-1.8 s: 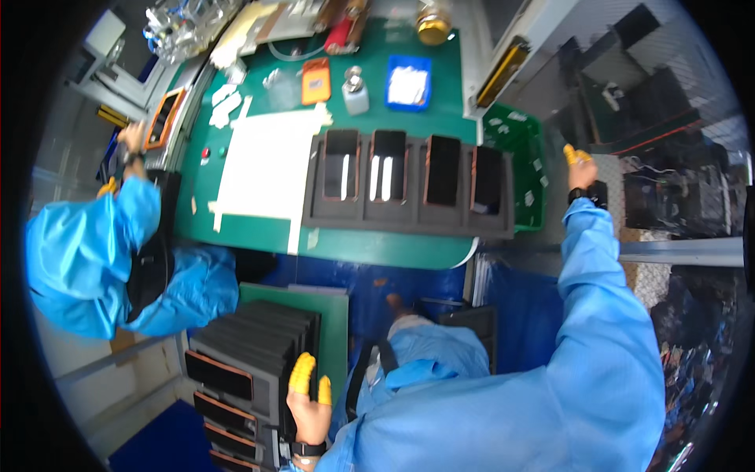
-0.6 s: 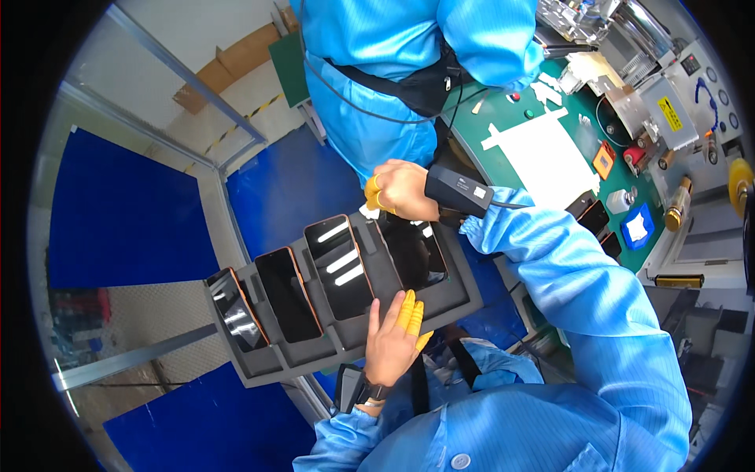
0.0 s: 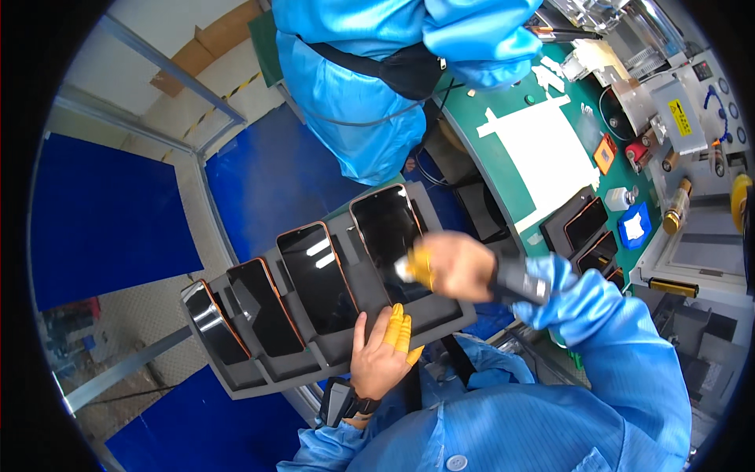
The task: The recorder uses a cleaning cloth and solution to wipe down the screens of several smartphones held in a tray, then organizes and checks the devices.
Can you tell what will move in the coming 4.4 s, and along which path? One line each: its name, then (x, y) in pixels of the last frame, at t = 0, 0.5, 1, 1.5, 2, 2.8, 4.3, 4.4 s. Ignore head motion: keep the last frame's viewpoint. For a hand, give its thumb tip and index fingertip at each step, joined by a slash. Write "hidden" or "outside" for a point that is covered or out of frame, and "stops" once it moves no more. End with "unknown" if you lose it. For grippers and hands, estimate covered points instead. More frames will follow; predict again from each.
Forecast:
white cleaning cloth: (403, 269) (387, 299) (380, 260) (387, 301) hidden hidden (314, 306) (308, 288)
left hand: (416, 347)/(405, 321) (420, 346)/(406, 322) (423, 345)/(408, 319) (420, 347)/(405, 331) (415, 343)/(404, 322) (396, 359)/(378, 333) (374, 362)/(348, 340) (374, 363)/(348, 340)
right hand: (429, 276)/(413, 265) (408, 312)/(389, 295) (401, 264)/(393, 257) (414, 313)/(396, 305) (457, 310)/(456, 303) (321, 241)/(305, 239) (327, 302)/(318, 292) (327, 288)/(315, 278)

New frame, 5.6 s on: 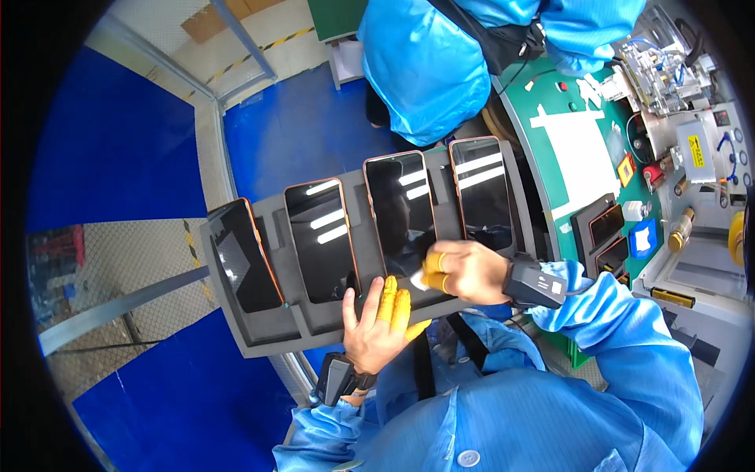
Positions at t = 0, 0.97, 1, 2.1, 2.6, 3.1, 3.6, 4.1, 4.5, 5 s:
white cleaning cloth: (419, 280) (334, 228) (328, 197) (338, 203) (346, 273) (348, 219) (314, 204) (309, 273) (307, 287) (363, 305)
gray foam tray holding four phones: (363, 245) (363, 245) (363, 245) (376, 249) (379, 252) (373, 251) (372, 252) (375, 254) (371, 255) (369, 255)
left hand: (422, 319)/(397, 295) (362, 340)/(348, 311) (361, 341)/(346, 312) (361, 347)/(343, 321) (362, 349)/(346, 324) (360, 347)/(345, 323) (360, 350)/(344, 325) (366, 349)/(350, 323) (363, 348)/(341, 323) (361, 342)/(338, 317)
right hand: (440, 281)/(433, 277) (360, 238)/(346, 223) (358, 211)/(345, 192) (358, 236)/(348, 215) (364, 294)/(353, 273) (369, 243)/(360, 222) (335, 239)/(342, 234) (328, 291)/(317, 273) (336, 307)/(317, 288) (388, 306)/(391, 295)

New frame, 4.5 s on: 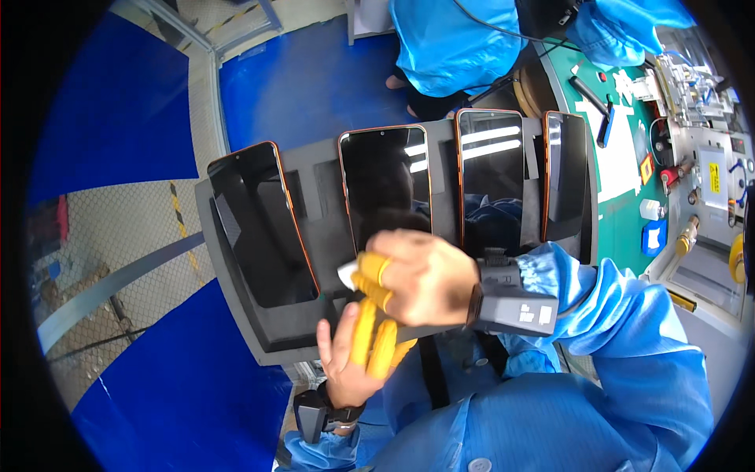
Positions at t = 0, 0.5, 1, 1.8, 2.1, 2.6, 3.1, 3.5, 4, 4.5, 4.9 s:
white cleaning cloth: (348, 274) (419, 295) (269, 163) (271, 184) (312, 280) (249, 157) (311, 306) (265, 189) (289, 229) (384, 293) (569, 182)
gray foam tray holding four phones: (413, 230) (407, 232) (416, 229) (386, 233) (385, 231) (370, 239) (382, 238) (376, 239) (395, 234) (419, 211) (422, 209)
left hand: (405, 344)/(383, 316) (401, 336)/(376, 308) (378, 351)/(349, 325) (361, 352)/(313, 315) (365, 348)/(318, 310) (359, 351)/(313, 313) (363, 353)/(309, 311) (358, 354)/(295, 312) (354, 354)/(290, 307) (335, 355)/(263, 315) (262, 342)/(203, 313)
right hand: (387, 300)/(364, 276) (452, 297)/(456, 283) (319, 149)/(290, 151) (310, 190)/(284, 174) (347, 285)/(320, 271) (274, 159)/(264, 145) (351, 315)/(345, 304) (298, 175)/(281, 170) (321, 242)/(300, 226) (417, 305)/(406, 284) (574, 199)/(577, 181)

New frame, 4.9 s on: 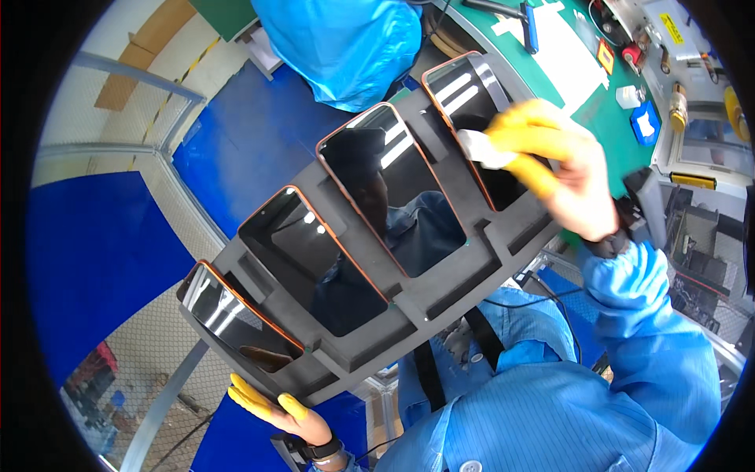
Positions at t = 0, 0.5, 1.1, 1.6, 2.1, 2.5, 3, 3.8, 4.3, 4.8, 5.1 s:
white cleaning cloth: (484, 147) (418, 296) (541, 158) (509, 156) (520, 153) (562, 145) (645, 222) (615, 161) (465, 133) hidden hidden
gray foam tray holding four phones: (360, 236) (356, 235) (385, 221) (322, 245) (369, 220) (445, 216) (612, 171) (621, 164) stops
orange smartphone: hidden hidden hidden hidden hidden hidden (478, 168) (478, 168) (457, 162) (512, 138) (452, 133)
orange smartphone: hidden hidden hidden hidden hidden hidden (414, 228) (414, 228) (392, 219) (368, 253) (384, 198)
left hand: (283, 396)/(233, 392) (272, 386)/(232, 382) (246, 380)/(250, 370) (236, 380)/(239, 370) (240, 370)/(242, 360) (265, 407)/(265, 395) (578, 133)/(564, 118) (592, 193)/(592, 161) (417, 212)/(358, 184) (355, 255)/(309, 213) (358, 208)/(320, 170)
right hand: (500, 163)/(491, 142) (446, 305)/(430, 295) (543, 170)/(535, 153) (528, 170)/(520, 155) (526, 162)/(519, 155) (567, 157)/(558, 139) (645, 226)/(647, 219) (619, 172)/(622, 168) (445, 199)/(466, 153) (522, 134)/(523, 133) (473, 132)/(477, 130)

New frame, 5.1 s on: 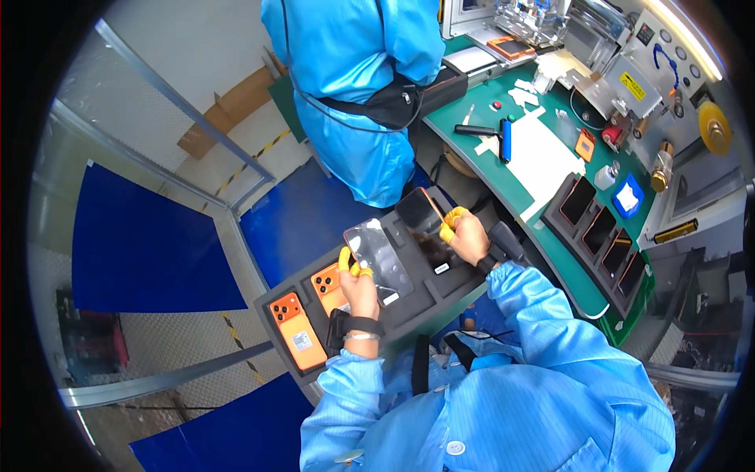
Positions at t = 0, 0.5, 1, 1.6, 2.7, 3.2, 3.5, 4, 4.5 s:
white cleaning cloth: hidden hidden (326, 284) hidden hidden hidden hidden (401, 335) hidden
orange smartphone: (333, 297) (333, 297) (336, 298) (352, 288) (331, 287) stops
orange smartphone: (297, 333) (297, 333) (292, 324) (286, 328) (284, 315) stops
clear protective screen films: hidden hidden hidden hidden (345, 290) (341, 292) (340, 293) (364, 367) (411, 268)
left hand: (367, 270)/(348, 245) (315, 311)/(284, 294) (322, 337)/(286, 317) (282, 346)/(262, 327) (302, 300)/(271, 277) (284, 299)/(277, 281) (282, 297)/(282, 286) (299, 415)/(300, 408) (374, 242)/(372, 236)
right hand: (442, 227)/(447, 227) (370, 286)/(371, 252) (335, 317)/(336, 306) (360, 285)/(364, 277) (350, 258)/(355, 253) (335, 258)/(347, 252) (344, 265)/(341, 260) (379, 342)/(371, 339) (435, 195)/(436, 193)

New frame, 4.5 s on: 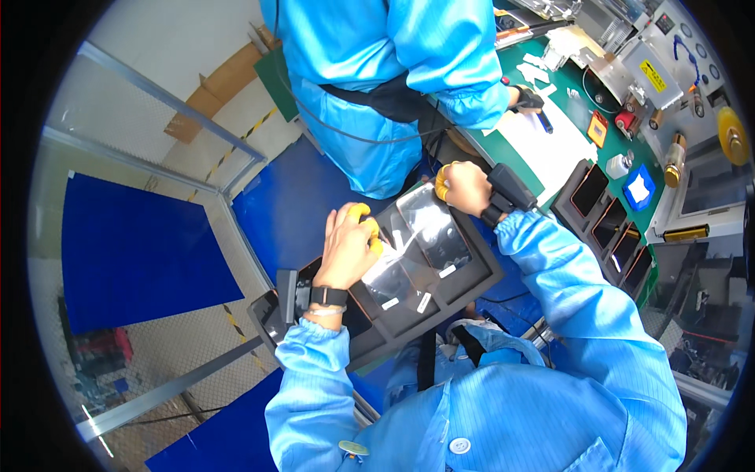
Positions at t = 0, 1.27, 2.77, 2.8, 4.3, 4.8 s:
white cleaning cloth: hidden hidden hidden hidden (528, 339) (562, 324)
clear protective screen films: (415, 269) (396, 303) (634, 310) (636, 306) hidden hidden
left hand: (374, 242)/(372, 235) (368, 309)/(373, 300) (578, 291)/(592, 262) (575, 292)/(587, 264) (518, 341)/(520, 324) (549, 325)/(553, 315)
right hand: (442, 186)/(442, 183) (466, 319)/(462, 314) (640, 310)/(639, 315) (644, 307)/(643, 313) (531, 341)/(519, 327) (564, 320)/(547, 316)

